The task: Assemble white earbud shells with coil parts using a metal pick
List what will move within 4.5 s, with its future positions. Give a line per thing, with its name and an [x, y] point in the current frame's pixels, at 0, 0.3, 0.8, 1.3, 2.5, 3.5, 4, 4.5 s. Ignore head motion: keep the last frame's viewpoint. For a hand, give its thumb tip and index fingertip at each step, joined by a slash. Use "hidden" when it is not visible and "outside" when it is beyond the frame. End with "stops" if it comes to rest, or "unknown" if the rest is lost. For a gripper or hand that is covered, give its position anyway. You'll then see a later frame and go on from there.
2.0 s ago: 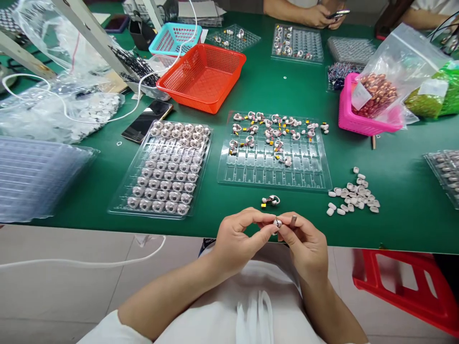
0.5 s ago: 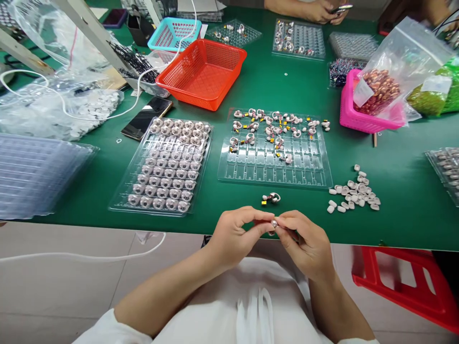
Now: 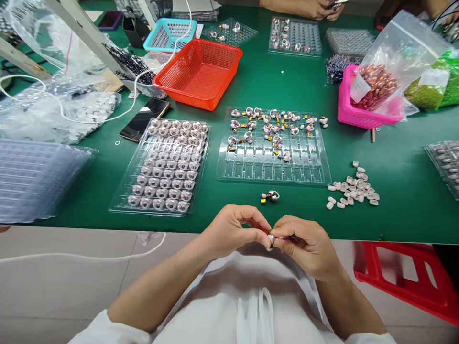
white earbud shell with coil parts: [271, 240] [273, 241] [272, 223] [270, 220] [270, 221] [273, 223] [271, 223] [273, 226]
metal tweezers pick: [294, 239] [294, 238] [293, 229] hidden [286, 223] [297, 229] [293, 221] [294, 222]
left hand: [274, 243]/[267, 235] [275, 247]/[272, 225] [266, 228]/[267, 228] [271, 239]/[277, 236] [279, 222]/[275, 216] [271, 222]/[274, 216] [277, 219]/[272, 216] [283, 224]/[277, 219]
right hand: [276, 241]/[272, 241] [276, 240]/[272, 241] [279, 224]/[273, 217] [277, 221]/[271, 215] [281, 227]/[280, 223] stops

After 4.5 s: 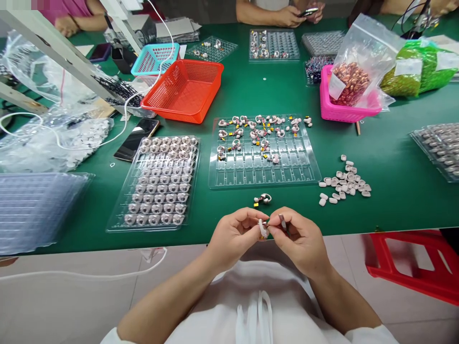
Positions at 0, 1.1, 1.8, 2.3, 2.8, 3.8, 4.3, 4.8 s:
metal tweezers pick: [283, 223] [282, 228] [281, 233] [281, 224] [279, 216] [274, 218] stops
left hand: [271, 226]/[267, 221] [270, 225]/[268, 221] [272, 233]/[263, 227] [273, 226]/[266, 222] [262, 227]/[265, 224] [252, 229]/[262, 227] [258, 230]/[262, 227] [258, 229]/[262, 227]
right hand: [273, 228]/[272, 226] [271, 229]/[265, 228] [271, 238]/[265, 235] [270, 232]/[272, 233] [267, 222]/[271, 228] [263, 226]/[268, 232] [263, 225]/[265, 231] [264, 227]/[264, 232]

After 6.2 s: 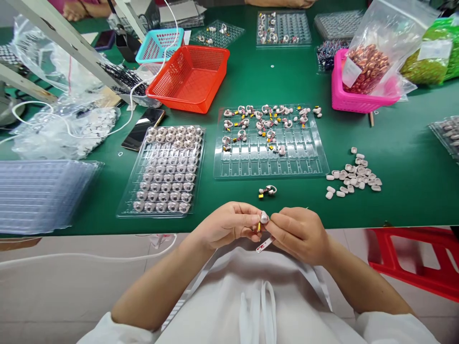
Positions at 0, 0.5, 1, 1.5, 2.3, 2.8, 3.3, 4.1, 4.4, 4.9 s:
metal tweezers pick: [267, 243] [316, 210] [322, 229] [310, 231] [310, 231] [311, 230] [310, 229] [306, 221] [309, 222] [283, 219]
left hand: [262, 219]/[267, 222] [263, 211]/[262, 209] [261, 209]/[259, 210] [261, 211]/[260, 210] [261, 211]/[261, 210] [263, 210]/[262, 210] [261, 210]/[262, 209] [263, 212]/[262, 210] [263, 214]/[264, 217] [267, 212]/[266, 211]
right hand: [271, 231]/[267, 228] [304, 208]/[291, 199] [305, 230]/[302, 216] [293, 233]/[292, 222] [291, 232]/[290, 224] [294, 231]/[293, 221] [293, 231]/[294, 221] [292, 225]/[290, 218] [292, 226]/[287, 220] [267, 224]/[268, 216]

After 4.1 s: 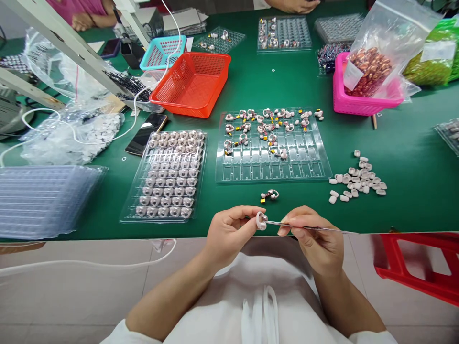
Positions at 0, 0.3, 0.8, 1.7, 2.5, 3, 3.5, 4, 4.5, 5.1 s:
white earbud shell with coil parts: [261, 221] [264, 224] [267, 222] [270, 227] [269, 230] [271, 231] [262, 221] [265, 222] [269, 224] [267, 226]
metal tweezers pick: [310, 227] [313, 228] [286, 224] [287, 215] [288, 221] [290, 224] [296, 213] [290, 218] [293, 220] [286, 214]
left hand: [265, 217]/[264, 215] [265, 220]/[267, 223] [270, 218]/[269, 217] [270, 228]/[273, 214] [270, 231]/[277, 218] [269, 233]/[278, 221] [263, 218]/[267, 214] [267, 219]/[270, 214] [271, 222]/[271, 215] [270, 224]/[271, 222]
right hand: [295, 231]/[293, 224] [296, 232]/[290, 226] [269, 230]/[270, 222] [272, 223]/[274, 226] [273, 227]/[279, 229] [275, 228]/[279, 229] [279, 226]/[274, 221] [273, 224]/[271, 227] [275, 224]/[277, 228] [271, 227]/[274, 224]

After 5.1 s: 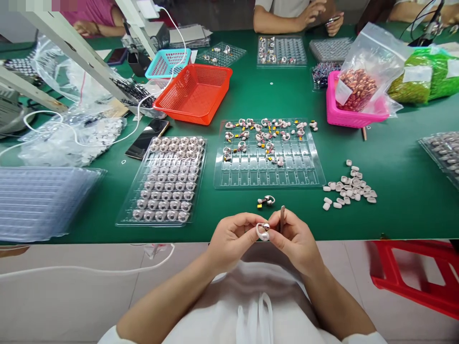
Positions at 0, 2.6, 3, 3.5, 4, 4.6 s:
white earbud shell with coil parts: [263, 231] [246, 214] [252, 221] [253, 222] [257, 227] [270, 218]
metal tweezers pick: [282, 219] [311, 214] [307, 235] [304, 237] [297, 247] [360, 199]
left hand: [266, 229]/[267, 227] [255, 219]/[253, 218] [256, 220]/[256, 220] [258, 220]/[257, 219] [264, 224]/[260, 227] [274, 219]/[270, 225]
right hand: [267, 232]/[270, 229] [329, 210]/[299, 205] [301, 239]/[299, 231] [292, 240]/[290, 233] [292, 251]/[285, 249] [348, 193]/[343, 189]

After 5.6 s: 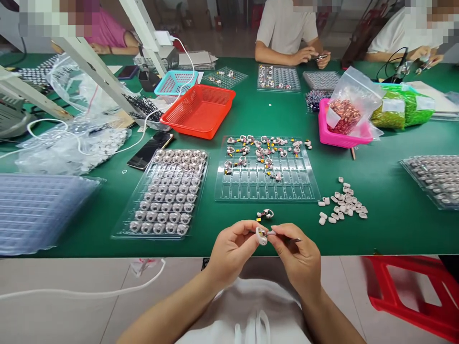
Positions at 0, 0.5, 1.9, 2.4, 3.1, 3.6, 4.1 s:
metal tweezers pick: [288, 239] [287, 243] [276, 260] [284, 251] [294, 245] stops
small white earbud cap: [272, 233] [266, 241] [262, 234] [267, 240] stops
right hand: [272, 240]/[272, 232] [269, 245]/[267, 241] [268, 250]/[262, 235] [270, 248]/[267, 238] [273, 244]/[268, 239] stops

